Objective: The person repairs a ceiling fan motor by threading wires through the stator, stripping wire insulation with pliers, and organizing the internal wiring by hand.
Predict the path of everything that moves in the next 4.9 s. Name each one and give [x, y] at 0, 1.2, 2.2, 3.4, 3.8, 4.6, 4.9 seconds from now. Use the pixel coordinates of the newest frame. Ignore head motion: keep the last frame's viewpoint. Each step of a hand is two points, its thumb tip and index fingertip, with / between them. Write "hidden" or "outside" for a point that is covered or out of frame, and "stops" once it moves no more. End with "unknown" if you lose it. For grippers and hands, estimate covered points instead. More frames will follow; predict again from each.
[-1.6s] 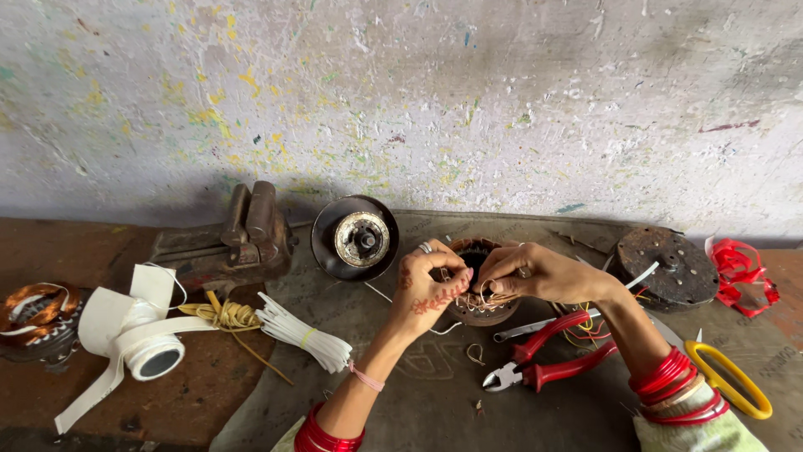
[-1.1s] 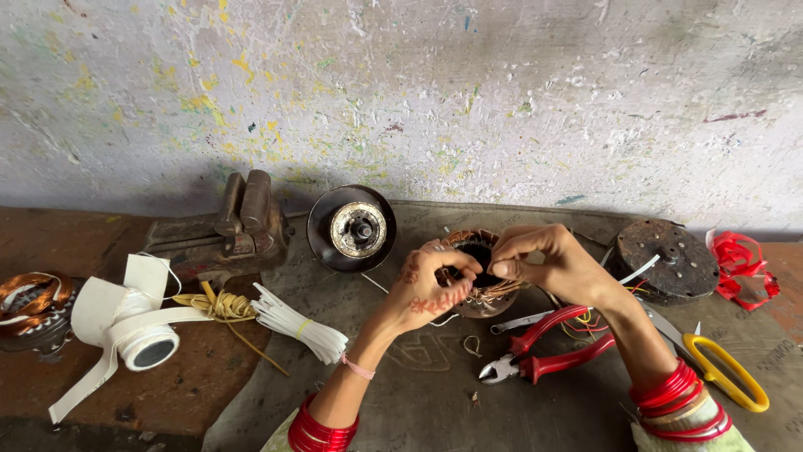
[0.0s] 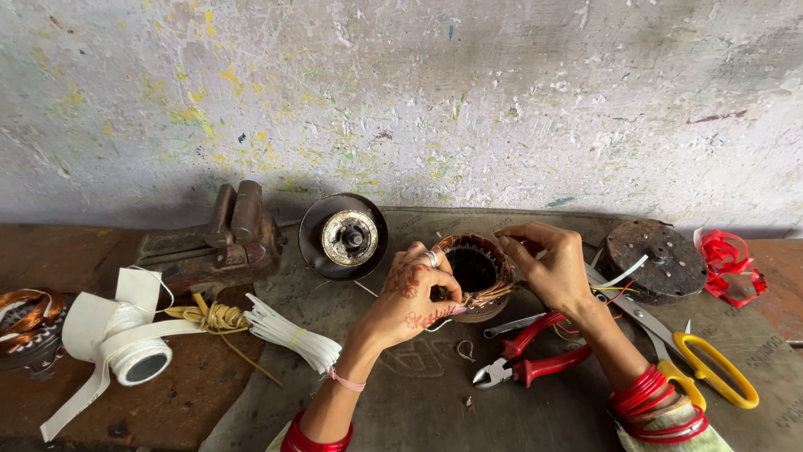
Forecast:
piece of cream binding string: [482, 295] [472, 305] [468, 302] [469, 289] [471, 288] [458, 297] [453, 299]
left hand: [463, 313]/[454, 302] [462, 312]/[454, 295] [456, 287]/[446, 285] [467, 305]/[459, 286] [464, 304]/[456, 301] [454, 290]/[448, 285] [453, 281]/[446, 279]
right hand: [505, 241]/[503, 230] [492, 276]/[479, 264] [483, 294]/[479, 280] [477, 270]/[477, 260] [481, 266]/[480, 263] [475, 281]/[470, 272] [461, 299]/[461, 289]

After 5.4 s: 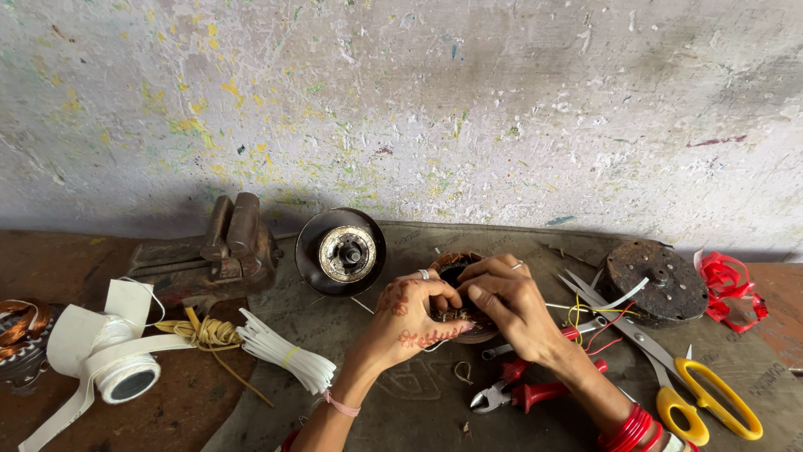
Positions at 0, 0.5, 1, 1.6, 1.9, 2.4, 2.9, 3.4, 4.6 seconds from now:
left hand: [469, 327]/[454, 308] [466, 313]/[456, 305] [458, 305]/[452, 301] stops
right hand: [473, 293]/[466, 289] [486, 315]/[481, 306] [453, 333]/[471, 304] [457, 317]/[463, 310] [460, 317]/[466, 310] [457, 334]/[474, 310] [450, 342]/[454, 329] [450, 348]/[459, 342] [458, 348]/[482, 321]

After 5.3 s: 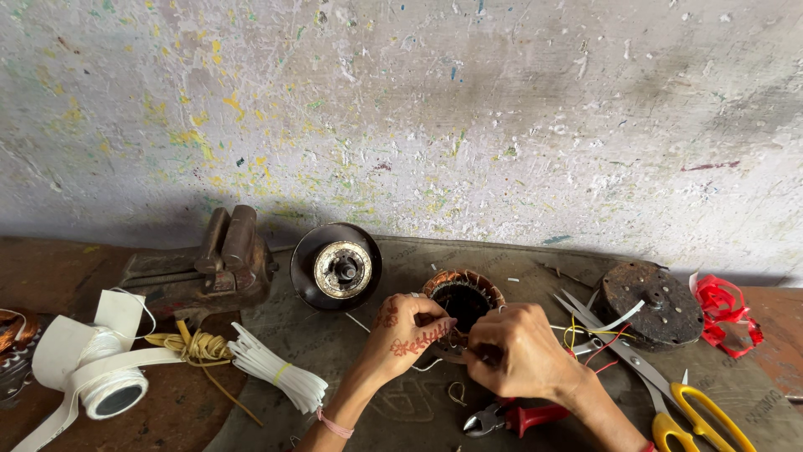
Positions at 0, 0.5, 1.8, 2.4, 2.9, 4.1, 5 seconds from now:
copper-wound fan stator with lead wires: [463, 310] [457, 311] [459, 311] [462, 314] [461, 313] [461, 310] [467, 289]
piece of cream binding string: [458, 334] [451, 337] [449, 337] [449, 339] [445, 335] [423, 327] [453, 316]
left hand: [453, 322]/[445, 320] [455, 321]/[447, 321] [456, 321]/[453, 324] [452, 310]/[455, 320] [447, 309]/[448, 294] [397, 280]/[404, 294] [454, 321]/[451, 321]
right hand: [474, 357]/[486, 353] [459, 336]/[454, 327] [459, 332]/[456, 322] [480, 313]/[473, 292] [461, 327]/[456, 317] [455, 371]/[455, 328] [510, 386]/[499, 326]

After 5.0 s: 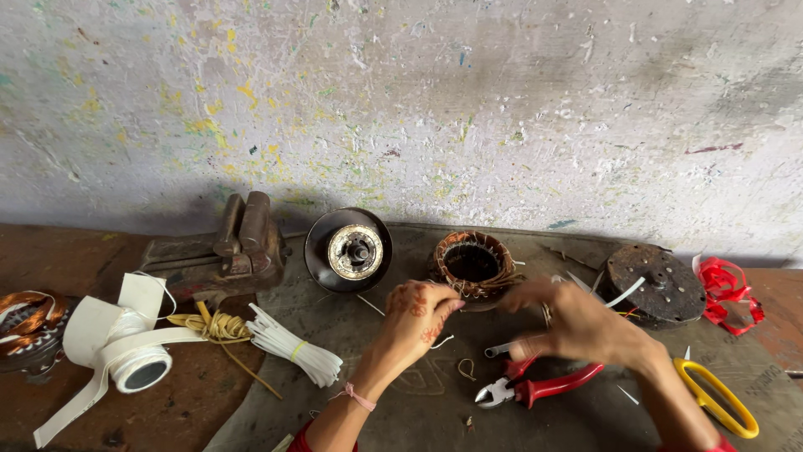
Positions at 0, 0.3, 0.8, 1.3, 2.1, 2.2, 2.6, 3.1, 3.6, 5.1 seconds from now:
red-handled pliers: [524, 382] [522, 386] [532, 350] [510, 328] [511, 324] [510, 325] [519, 342] [504, 381] stops
piece of cream binding string: [459, 296] [457, 301] [453, 301] [452, 301] [450, 301] [451, 302] [406, 331] hidden hidden hidden
left hand: [460, 301]/[456, 301] [460, 316]/[454, 315] [451, 312]/[454, 304] [451, 313]/[453, 311] [446, 311]/[452, 308] [446, 313]/[452, 309] [433, 301]/[423, 303] [431, 299]/[416, 293] [462, 303]/[459, 282] [451, 279]/[449, 274]
right hand: [513, 360]/[503, 305] [562, 400]/[515, 355] [532, 359]/[543, 350] [505, 339]/[533, 364] [517, 355]/[530, 359] [510, 351]/[533, 356] [514, 374]/[535, 362] [499, 304]/[499, 298] [469, 314]/[470, 284] [461, 305]/[466, 280]

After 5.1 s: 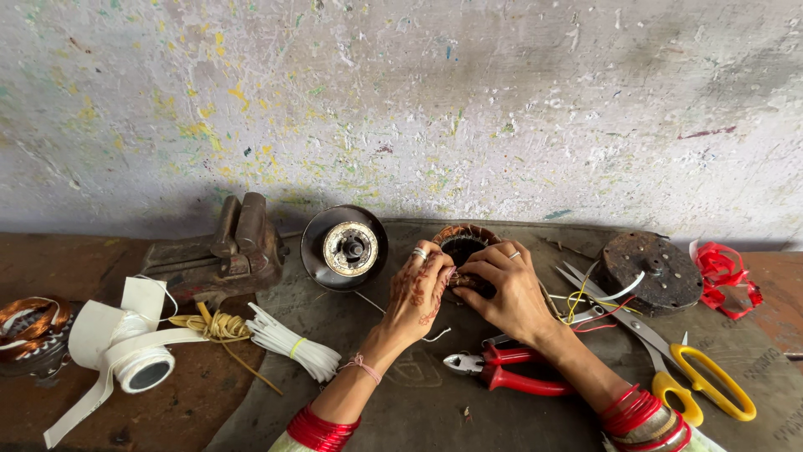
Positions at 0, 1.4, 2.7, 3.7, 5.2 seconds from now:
left hand: [449, 269]/[447, 265] [451, 265]/[446, 264] [452, 268]/[447, 265] [463, 293]/[456, 273] [455, 272]/[450, 268]
right hand: [460, 294]/[464, 269] [475, 292]/[469, 254] [468, 260]/[463, 250] [478, 241]/[472, 235] [462, 270]/[462, 266]

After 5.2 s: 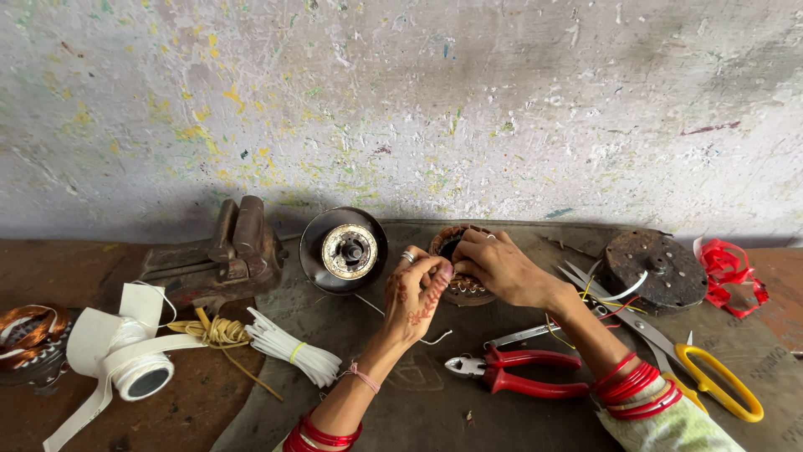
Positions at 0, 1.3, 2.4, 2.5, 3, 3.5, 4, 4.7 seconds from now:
left hand: [451, 270]/[447, 266] [458, 271]/[448, 270] [440, 231]/[442, 238] [440, 232]/[442, 239] [451, 277]/[441, 274] [465, 287]/[458, 290] [474, 262]/[475, 265] [483, 281]/[475, 269]
right hand: [459, 268]/[459, 263] [460, 252]/[466, 258] [450, 270]/[454, 260] [456, 263]/[455, 259] [461, 295]/[459, 268] [478, 291]/[474, 267] [481, 278]/[477, 265] [493, 258]/[489, 251]

